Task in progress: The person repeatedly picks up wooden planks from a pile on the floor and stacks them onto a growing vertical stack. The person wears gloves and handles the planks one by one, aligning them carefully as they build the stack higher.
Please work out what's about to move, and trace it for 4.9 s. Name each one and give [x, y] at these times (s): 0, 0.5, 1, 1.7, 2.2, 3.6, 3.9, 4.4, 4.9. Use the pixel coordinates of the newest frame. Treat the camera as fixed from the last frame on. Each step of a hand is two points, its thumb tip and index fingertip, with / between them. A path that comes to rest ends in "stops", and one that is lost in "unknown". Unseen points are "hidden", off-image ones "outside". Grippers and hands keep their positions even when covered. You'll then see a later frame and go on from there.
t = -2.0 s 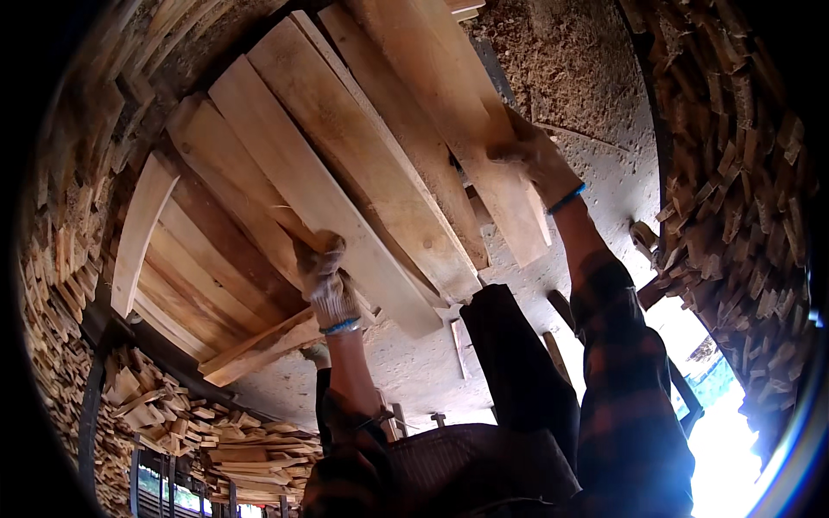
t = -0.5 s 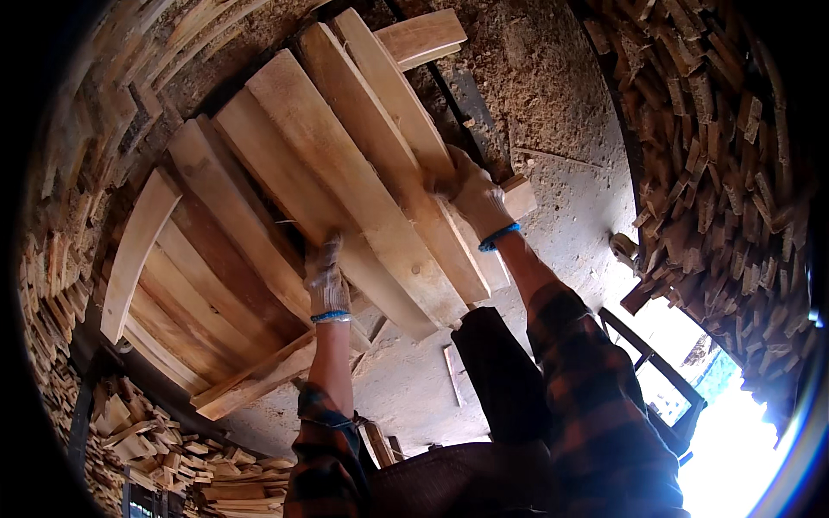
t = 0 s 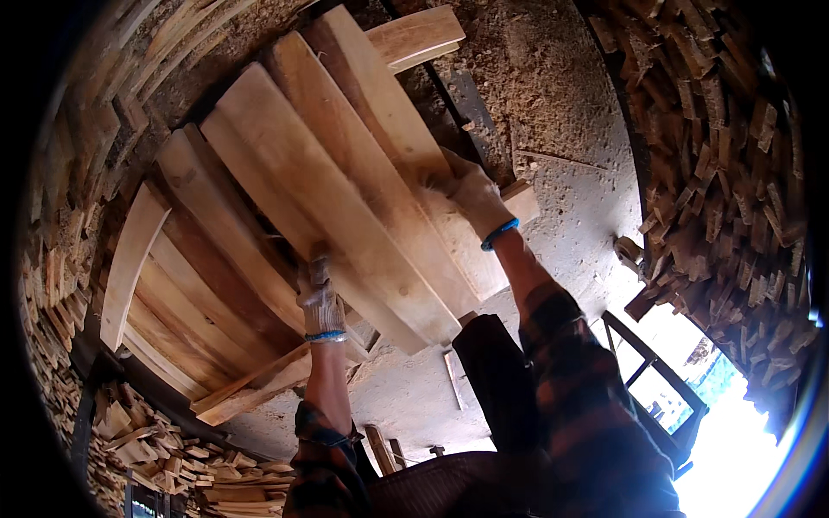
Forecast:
pale wooden plank: [308, 236] [318, 253] [319, 224] [298, 225] [217, 335] [224, 335] [285, 259] [284, 227] hidden
wide yellowish plank with grey stain: [337, 207] [337, 207] [308, 217] [445, 134] [452, 137] [379, 158] [389, 211] [443, 133] [421, 160]
plank with dark brown edge: [412, 149] [413, 161] [353, 187] stops
rough-edged wooden plank: [380, 179] [380, 179] [380, 179] [380, 179] [353, 197] [369, 174] [369, 211] [404, 159] [404, 159]
left hand: [308, 269]/[309, 253] [318, 268]/[314, 253] [323, 247]/[322, 238] [338, 248]/[274, 255] [227, 360]/[203, 340] [245, 365]/[230, 356] [303, 320]/[285, 296] [400, 325]/[394, 302] [353, 444]/[344, 428]
right hand: [423, 179]/[428, 151] [419, 177]/[423, 154] [342, 259]/[370, 200] [458, 171]/[477, 139] [349, 243]/[366, 183] [378, 214]/[410, 138] [386, 287]/[409, 172] [453, 146]/[456, 115] [420, 271]/[409, 233]

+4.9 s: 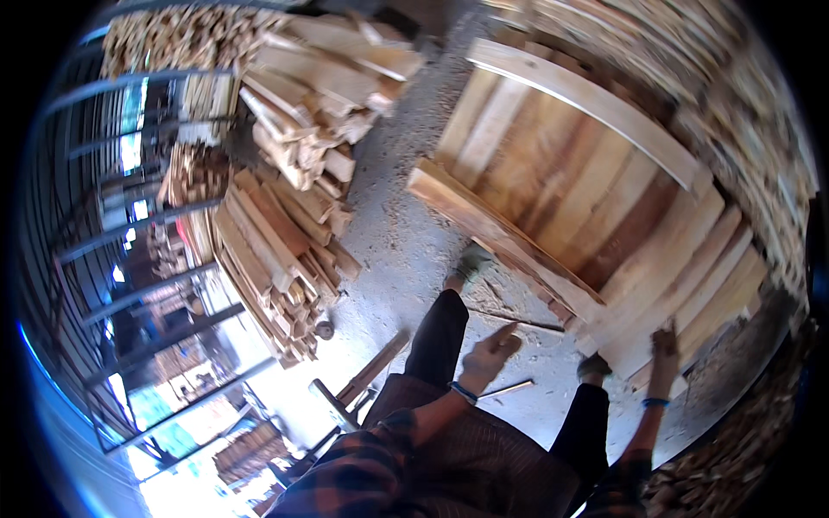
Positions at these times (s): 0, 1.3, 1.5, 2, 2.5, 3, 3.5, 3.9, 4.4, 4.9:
bundle of pale planks: [291, 123] [249, 129] [266, 135] [310, 220] [438, 309] [468, 315] [473, 224] [583, 161] [691, 292] [718, 331]
pair of narrow pale slats: hidden hidden hidden hidden hidden hidden hidden [554, 119] [537, 144] [524, 133]
left hand: [517, 344]/[514, 327] [278, 154]/[285, 152] [302, 170]/[309, 168] [347, 297]/[363, 292] [420, 355]/[437, 351] [455, 314]/[471, 326] [459, 319]/[455, 294] [543, 210]/[513, 165] [549, 185]/[506, 143] [534, 166]/[497, 139]
right hand: [657, 338]/[670, 320] [276, 139]/[290, 124] [293, 160]/[302, 134] [302, 238]/[354, 224] [459, 307]/[471, 322] [482, 282]/[477, 300] [493, 297]/[499, 265] [585, 209]/[596, 190] [656, 343]/[672, 312] [703, 355]/[714, 343]

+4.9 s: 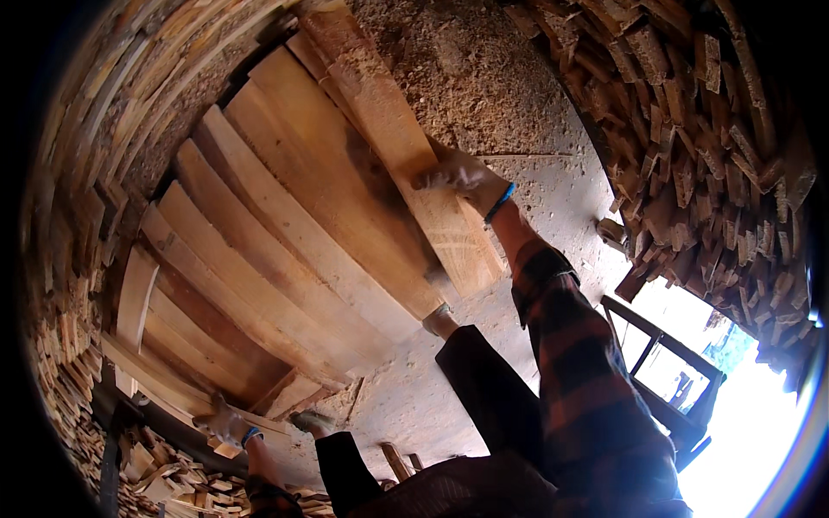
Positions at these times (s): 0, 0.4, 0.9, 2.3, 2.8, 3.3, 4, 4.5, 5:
bundle of pale planks: [404, 149] [388, 134] [434, 113] [418, 122] stops
pair of narrow pale slats: [188, 395] [179, 396] [179, 386] [217, 419] [456, 340] [432, 338] [421, 352] [250, 204] [231, 177]
left hand: [213, 392]/[196, 415] [211, 393]/[192, 416] [209, 400]/[195, 420] [269, 439]/[259, 418] [290, 415]/[247, 388] [295, 413]/[246, 389] [295, 411]/[249, 388] [155, 299]/[123, 281] [168, 309]/[138, 285]
right hand: [436, 183]/[437, 141] [387, 186]/[426, 125] [413, 139]/[434, 94] [227, 445]/[210, 403] [461, 326]/[453, 323] [442, 327]/[435, 320] [437, 339]/[431, 331] [297, 203]/[253, 147] [276, 152]/[230, 131]

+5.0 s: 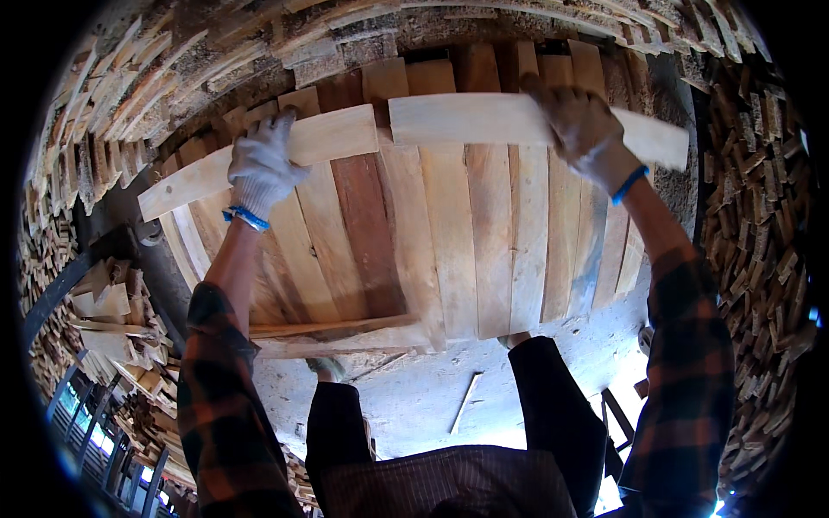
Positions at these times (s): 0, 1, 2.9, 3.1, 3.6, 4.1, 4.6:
pair of narrow pale slats: [541, 123] [519, 93] stops
pair of rough tapered planks: hidden hidden [189, 404] [241, 423] [511, 291] [515, 270] [531, 264]
left hand: [303, 164]/[289, 114] [240, 412]/[231, 407] [360, 440]/[340, 424] [366, 435]/[330, 398] [318, 343]/[304, 301] [310, 348]/[298, 306] [318, 341]/[300, 306]
right hand: [552, 132]/[531, 82] [277, 332]/[259, 273] [204, 425]/[183, 364] [306, 413]/[268, 349] [520, 284]/[499, 241] [501, 269]/[499, 220] [537, 251]/[507, 230]

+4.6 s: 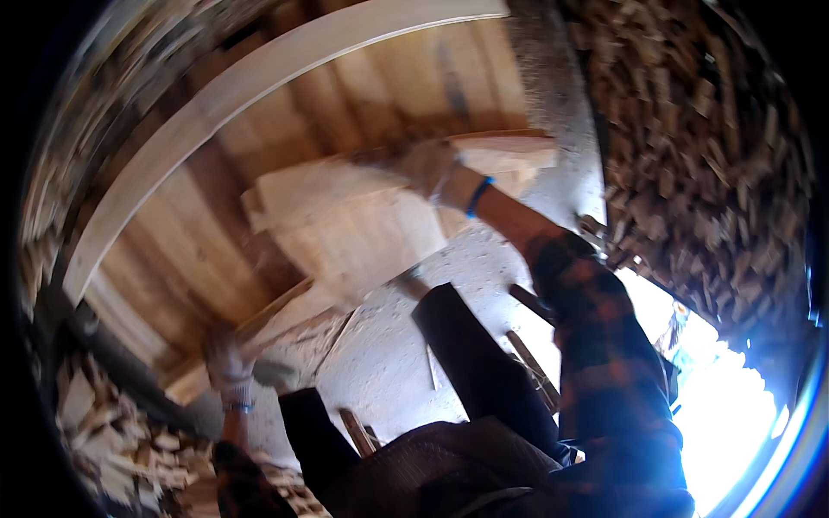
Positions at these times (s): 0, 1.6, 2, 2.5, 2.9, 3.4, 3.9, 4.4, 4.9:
pair of rough tapered planks: [402, 179] [432, 217] [422, 228] [427, 216] [415, 224] stops
bundle of rough planks: [138, 436] [138, 436] [138, 436] [138, 436] [138, 436] [138, 436] [137, 434] [145, 447] [151, 452]
left hand: [257, 346]/[227, 318] [244, 353]/[224, 331] [256, 353]/[233, 314] [261, 346]/[235, 308] [259, 411]/[220, 410] [231, 502]/[230, 502] [169, 457]/[186, 453] [179, 475]/[183, 458] [181, 484]/[182, 466]
right hand: [415, 170]/[376, 161] [407, 230]/[377, 230] [430, 219]/[402, 219] [443, 205]/[413, 204] [353, 323]/[309, 285] [169, 431]/[173, 427] [163, 427]/[149, 412] [146, 432]/[144, 420] [157, 449]/[156, 425]

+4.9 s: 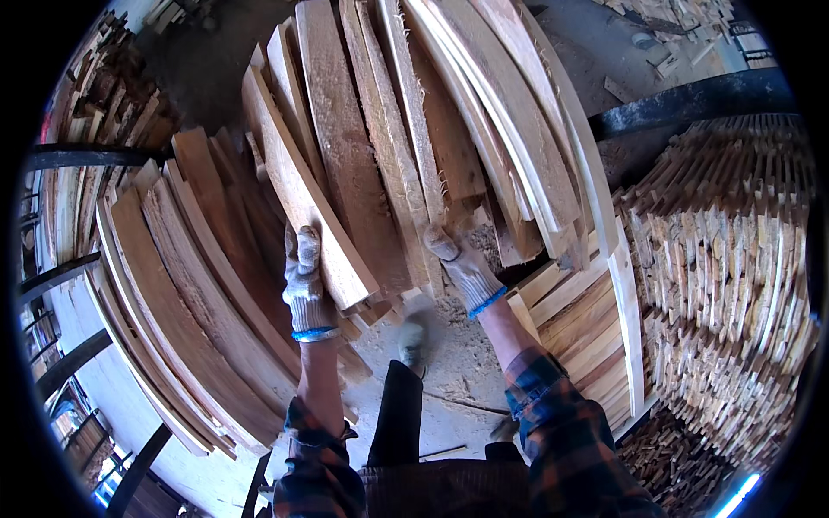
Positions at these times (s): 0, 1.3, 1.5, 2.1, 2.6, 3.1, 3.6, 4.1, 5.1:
bundle of rough planks: [356, 162] [478, 403] [525, 457] [503, 435] [527, 445] [598, 336] [590, 333] [587, 334] [594, 340]
left hand: [307, 233]/[306, 220] [427, 438]/[424, 418] [481, 486]/[471, 466] [465, 432]/[466, 433] [468, 470]/[465, 465] [558, 323]/[558, 314] [584, 316]/[581, 294] [566, 299]/[560, 276] [577, 329]/[594, 298]
right hand: [428, 236]/[431, 228] [521, 393]/[509, 366] [554, 442]/[540, 425] [508, 433]/[505, 420] [530, 434]/[514, 425] [592, 363]/[597, 353] [589, 348]/[609, 350] [606, 366]/[613, 355] [585, 372]/[588, 365]

